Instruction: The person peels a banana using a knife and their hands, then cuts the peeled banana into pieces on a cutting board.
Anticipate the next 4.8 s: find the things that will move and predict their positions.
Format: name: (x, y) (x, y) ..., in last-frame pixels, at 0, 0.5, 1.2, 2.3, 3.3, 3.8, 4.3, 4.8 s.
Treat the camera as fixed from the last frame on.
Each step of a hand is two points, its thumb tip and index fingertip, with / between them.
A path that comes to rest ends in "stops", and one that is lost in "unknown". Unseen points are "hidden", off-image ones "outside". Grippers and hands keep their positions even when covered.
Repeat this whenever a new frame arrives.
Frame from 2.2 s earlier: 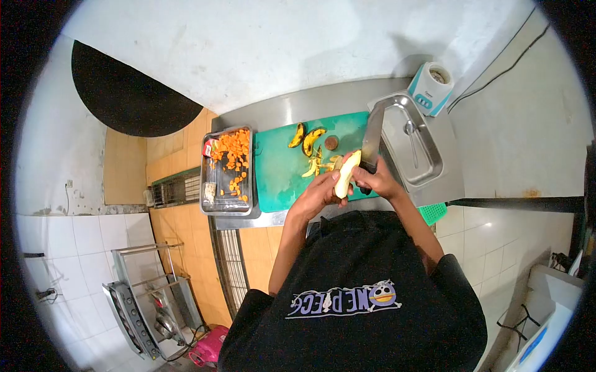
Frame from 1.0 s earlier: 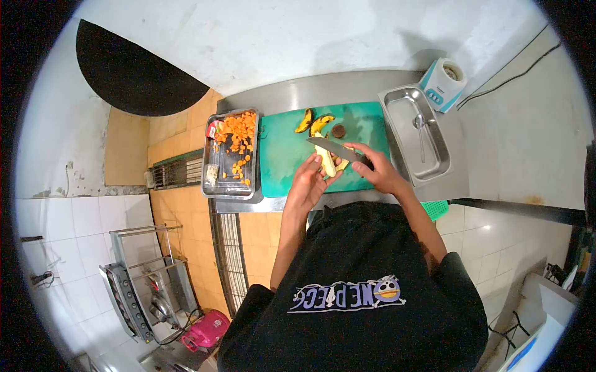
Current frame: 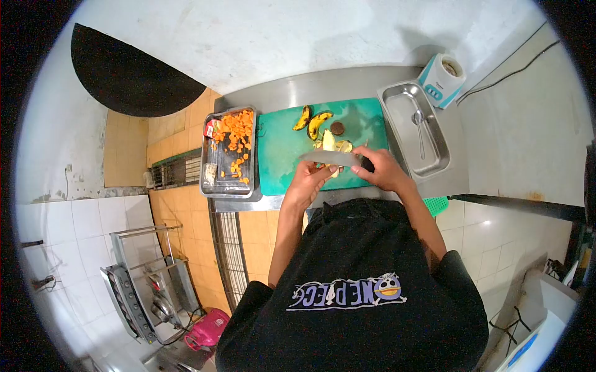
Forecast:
kitchen knife with black handle: (338, 159) (335, 164) (336, 161) (343, 150) (349, 142) (355, 155) (330, 160) (313, 156)
peeled banana: (330, 152) (332, 153) (332, 153) (335, 165) (331, 159) (321, 164) (294, 162) (294, 165)
left hand: (334, 168)/(336, 153) (331, 170)/(332, 149) (331, 170)/(334, 152) (336, 181)/(339, 155) (334, 178)/(332, 147) (323, 172)/(318, 156) (295, 168)/(291, 154) (289, 174)/(287, 164)
right hand: (354, 168)/(355, 154) (351, 175)/(352, 158) (352, 172)/(354, 154) (358, 163)/(359, 148) (362, 158)/(364, 146) (361, 165)/(362, 155) (343, 178)/(345, 170) (325, 170)/(326, 164)

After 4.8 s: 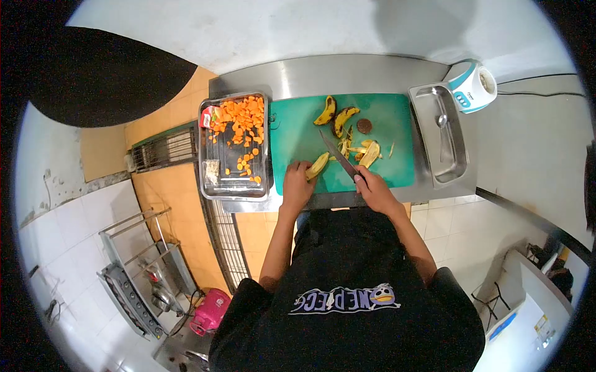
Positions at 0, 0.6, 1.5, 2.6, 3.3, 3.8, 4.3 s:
kitchen knife with black handle: (342, 160) (330, 165) (342, 178) (343, 175) (340, 173) (339, 165) (337, 180)
left hand: (312, 176)/(309, 165) (319, 172)/(311, 163) (329, 173)/(316, 167) (328, 175)/(316, 168) (325, 176)/(313, 168) (319, 177)/(310, 165) (319, 175)/(310, 167)
right hand: (357, 178)/(355, 170) (347, 190)/(345, 175) (358, 199)/(354, 183) (357, 193)/(353, 178) (354, 190)/(351, 175) (357, 188)/(353, 174) (353, 197)/(348, 181)

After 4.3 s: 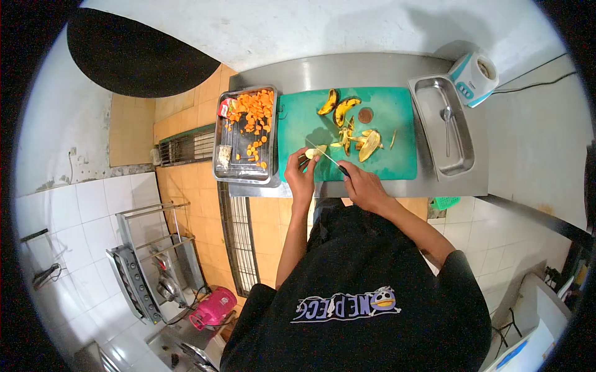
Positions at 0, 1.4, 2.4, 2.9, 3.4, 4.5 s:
kitchen knife with black handle: (331, 160) (338, 156) (330, 149) (331, 150) (329, 145) (334, 150)

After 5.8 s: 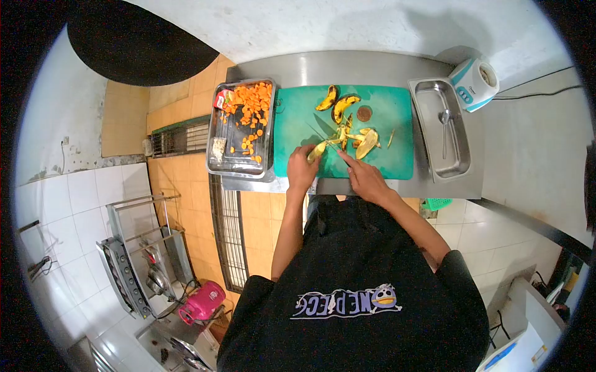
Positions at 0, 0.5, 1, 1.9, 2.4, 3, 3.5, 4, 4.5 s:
kitchen knife with black handle: (332, 145) (328, 145) (322, 159) (330, 158) (326, 156) (330, 154) (342, 150) (328, 152) (330, 151)
left hand: (319, 156)/(314, 146) (318, 159)/(313, 151) (321, 161)/(323, 155) (321, 165)/(321, 153) (317, 163)/(320, 152) (325, 167)/(324, 152) (311, 159)/(313, 144) (319, 155)/(314, 147) (321, 152)/(315, 148)
right hand: (350, 171)/(341, 149) (350, 170)/(340, 150) (350, 176)/(338, 161) (351, 173)/(340, 157) (354, 171)/(341, 158) (355, 169)/(345, 155) (356, 165)/(348, 150) (351, 168)/(340, 153) (349, 170)/(339, 155)

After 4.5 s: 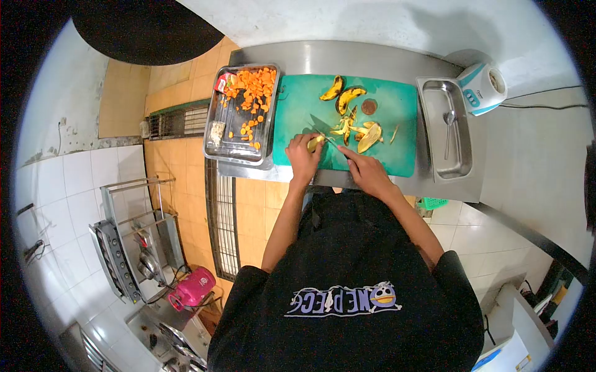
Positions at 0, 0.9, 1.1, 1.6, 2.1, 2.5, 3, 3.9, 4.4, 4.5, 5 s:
kitchen knife with black handle: (332, 142) (327, 139) (327, 141) (333, 135) (345, 144) (350, 147) (368, 154) (369, 148) (375, 151) (375, 161) (375, 158)
peeled banana: (315, 142) (314, 143) (313, 144) (307, 142) (303, 147) (299, 150) stops
left hand: (322, 143)/(317, 138) (321, 145)/(315, 137) (320, 147)/(316, 136) (315, 144)/(310, 134) (326, 146)/(320, 133) (347, 161)/(345, 136) (346, 148)/(332, 120) (323, 123)/(325, 115) (310, 124)/(334, 121) (306, 124)/(335, 121) (304, 127)/(326, 119)
right hand: (351, 162)/(341, 147) (347, 161)/(337, 144) (344, 161)/(335, 144) (352, 158)/(345, 139) (355, 162)/(350, 144) (368, 169)/(363, 153) (383, 179)/(385, 163) (383, 174)/(390, 165) (386, 174)/(392, 167) (384, 177)/(389, 169) (388, 177)/(395, 171)

